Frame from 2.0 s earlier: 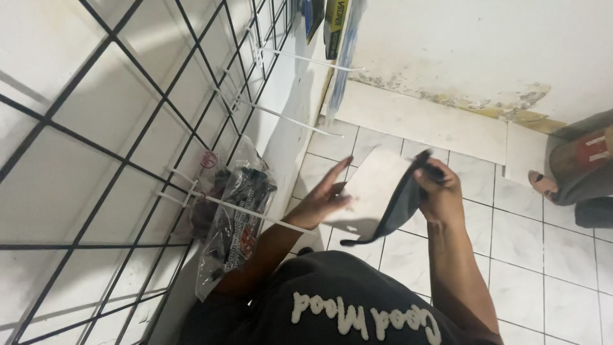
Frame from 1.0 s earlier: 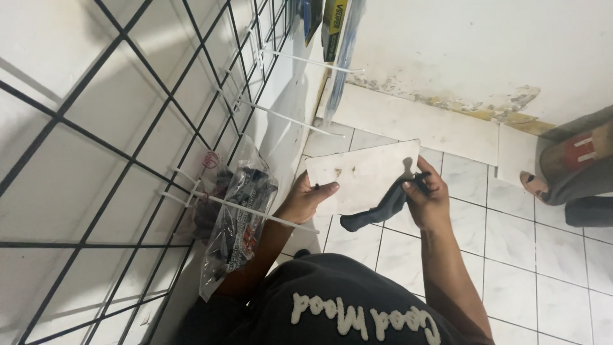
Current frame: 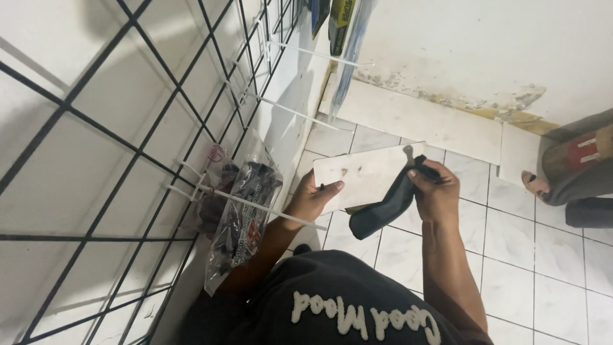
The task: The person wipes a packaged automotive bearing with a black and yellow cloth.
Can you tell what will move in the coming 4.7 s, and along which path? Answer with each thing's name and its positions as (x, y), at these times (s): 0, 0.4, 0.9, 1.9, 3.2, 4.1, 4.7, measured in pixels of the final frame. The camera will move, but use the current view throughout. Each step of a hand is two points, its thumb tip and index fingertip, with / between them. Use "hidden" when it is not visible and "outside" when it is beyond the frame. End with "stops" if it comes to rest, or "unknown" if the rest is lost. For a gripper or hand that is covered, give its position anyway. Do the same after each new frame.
white ASB bearing blister pack: (369, 178) (366, 179) (370, 183) (375, 188) (374, 188) (378, 190) (376, 185)
black and yellow cloth: (391, 204) (394, 197) (394, 203) (403, 213) (405, 197) (410, 200) (404, 199)
left hand: (341, 185)/(341, 174) (340, 187)/(341, 173) (339, 186)/(341, 173) (344, 191)/(345, 183) (347, 191)/(351, 181) (353, 194)/(355, 182) (346, 188)/(346, 174)
right hand: (411, 173)/(417, 163) (410, 174)/(420, 160) (410, 184)/(441, 153) (411, 197)/(429, 160) (421, 173)/(429, 162) (425, 175)/(433, 164) (424, 176)/(433, 164)

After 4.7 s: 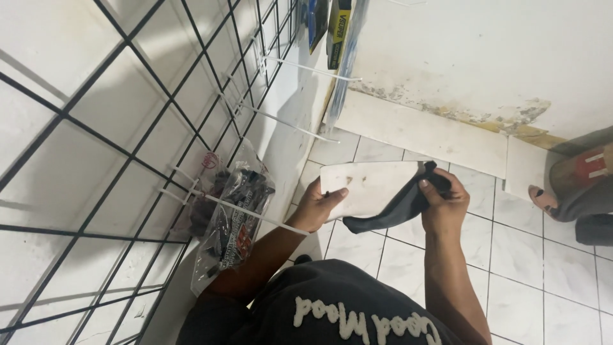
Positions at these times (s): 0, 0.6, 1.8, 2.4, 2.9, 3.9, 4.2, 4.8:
white ASB bearing blister pack: (374, 190) (368, 172) (373, 164) (378, 170) (397, 179) (421, 157) (410, 160) (403, 170)
black and yellow cloth: (402, 204) (394, 205) (379, 211) (387, 217) (411, 206) (428, 184) (420, 190) (406, 194)
left hand: (345, 192)/(345, 179) (339, 178)/(339, 164) (351, 178)/(338, 145) (355, 182)/(342, 150) (375, 193)/(362, 163) (401, 173)/(381, 146) (387, 170)/(371, 142) (382, 185)/(376, 161)
right hand: (422, 182)/(431, 171) (408, 189)/(419, 174) (396, 193)/(407, 180) (399, 194)/(407, 184) (445, 159)/(454, 149) (433, 163)/(438, 151) (414, 176)/(428, 153) (412, 171)/(417, 162)

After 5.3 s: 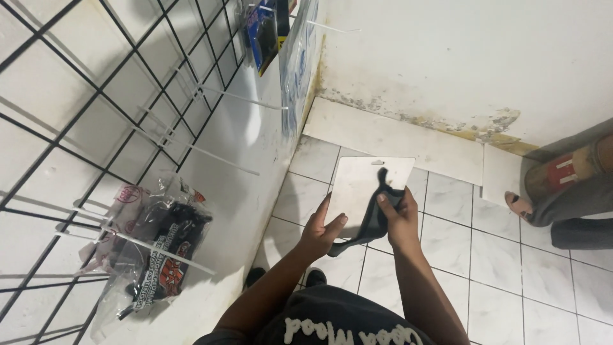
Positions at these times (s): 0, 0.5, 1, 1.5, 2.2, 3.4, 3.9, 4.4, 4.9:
white ASB bearing blister pack: (368, 197) (366, 195) (367, 191) (374, 194) (373, 190) (372, 189) (365, 188) (365, 170) (358, 173)
black and yellow cloth: (374, 217) (374, 221) (372, 218) (386, 211) (384, 206) (380, 202) (388, 197) (386, 203) (379, 200)
left hand: (344, 218)/(337, 191) (343, 216)/(334, 189) (344, 209)/(335, 183) (349, 211)/(336, 183) (348, 206)/(338, 179) (349, 211)/(341, 185) (340, 203)/(331, 173) (317, 178)/(326, 152) (331, 188)/(308, 170)
right hand: (380, 195)/(384, 185) (386, 191)/(382, 188) (374, 196)/(381, 181) (391, 182)/(400, 171) (384, 179)/(397, 162) (386, 173)/(397, 157) (387, 179)/(394, 158) (413, 165)/(408, 161) (392, 185)/(395, 177)

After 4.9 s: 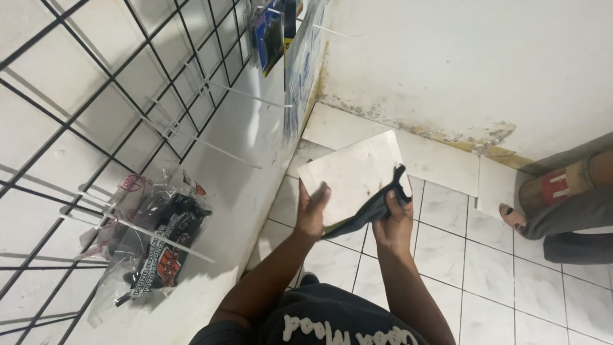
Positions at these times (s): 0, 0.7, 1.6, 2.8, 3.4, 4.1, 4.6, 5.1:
white ASB bearing blister pack: (355, 179) (361, 188) (363, 193) (357, 207) (359, 210) (356, 202) (347, 186) (360, 176)
black and yellow cloth: (375, 207) (382, 221) (377, 220) (384, 218) (382, 223) (383, 217) (373, 224) (371, 209)
left hand: (328, 193)/(306, 174) (332, 188)/(321, 158) (335, 194)/(327, 165) (342, 210)/(338, 182) (343, 213)/(339, 183) (331, 202)/(326, 174) (321, 193)/(313, 165) (334, 193)/(315, 176)
right hand: (389, 192)/(392, 184) (380, 205)/(392, 174) (379, 197)/(397, 160) (395, 200)/(396, 166) (393, 206)/(390, 174) (403, 182)/(409, 163) (385, 200)/(387, 188) (376, 199)/(386, 179)

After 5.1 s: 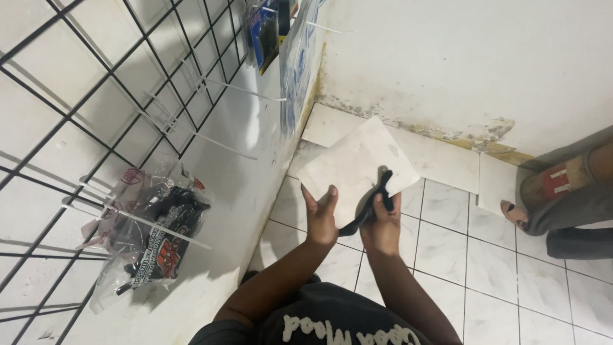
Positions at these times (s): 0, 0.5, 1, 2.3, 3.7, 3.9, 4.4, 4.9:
white ASB bearing blister pack: (360, 172) (349, 174) (343, 171) (366, 170) (379, 165) (378, 166) (378, 169) (371, 167)
black and yellow cloth: (372, 205) (356, 202) (358, 210) (363, 213) (373, 217) (375, 221) (372, 227) (368, 225)
left hand: (335, 190)/(315, 174) (346, 189)/(346, 159) (318, 170)/(343, 170) (340, 170)/(355, 164) (340, 176)/(366, 163) (352, 168)/(372, 169) (348, 172)/(370, 172) (342, 166)/(364, 166)
right hand: (376, 195)/(386, 175) (350, 212)/(371, 191) (335, 221)/(349, 183) (336, 221)/(323, 205) (352, 237)/(337, 220) (355, 241)/(344, 226) (350, 236)/(340, 221) (347, 235)/(335, 219)

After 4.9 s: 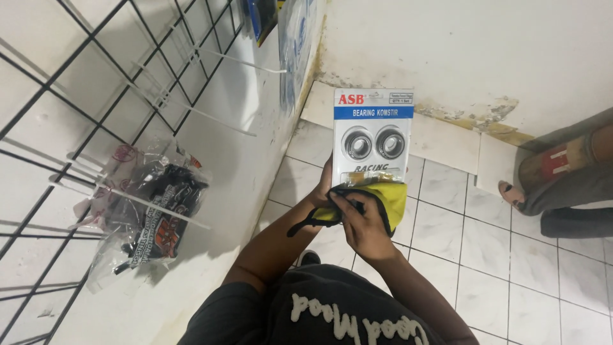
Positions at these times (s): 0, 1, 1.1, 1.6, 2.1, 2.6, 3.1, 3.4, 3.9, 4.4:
white ASB bearing blister pack: (372, 147) (372, 143) (367, 141) (378, 148) (378, 145) (376, 141) (375, 144) (361, 141) (370, 144) (366, 143)
black and yellow cloth: (367, 205) (367, 206) (367, 204) (363, 210) (365, 207) (378, 205) (368, 207) (374, 208) (369, 206) (395, 202)
left hand: (342, 145)/(364, 145) (352, 170)/(361, 151) (341, 148)/(360, 152) (343, 151)/(365, 151) (347, 156)/(365, 150) (351, 134)/(398, 146) (350, 145)/(388, 148) (336, 150)/(361, 150) (350, 186)/(354, 157) (336, 135)/(382, 148)
right hand: (345, 215)/(333, 198) (344, 213)/(332, 196) (349, 212)/(340, 194) (344, 215)/(334, 201) (352, 208)/(344, 192) (370, 213)/(348, 201) (354, 209)/(344, 193) (363, 211)/(358, 191) (360, 208)/(351, 194) (397, 206)/(393, 193)

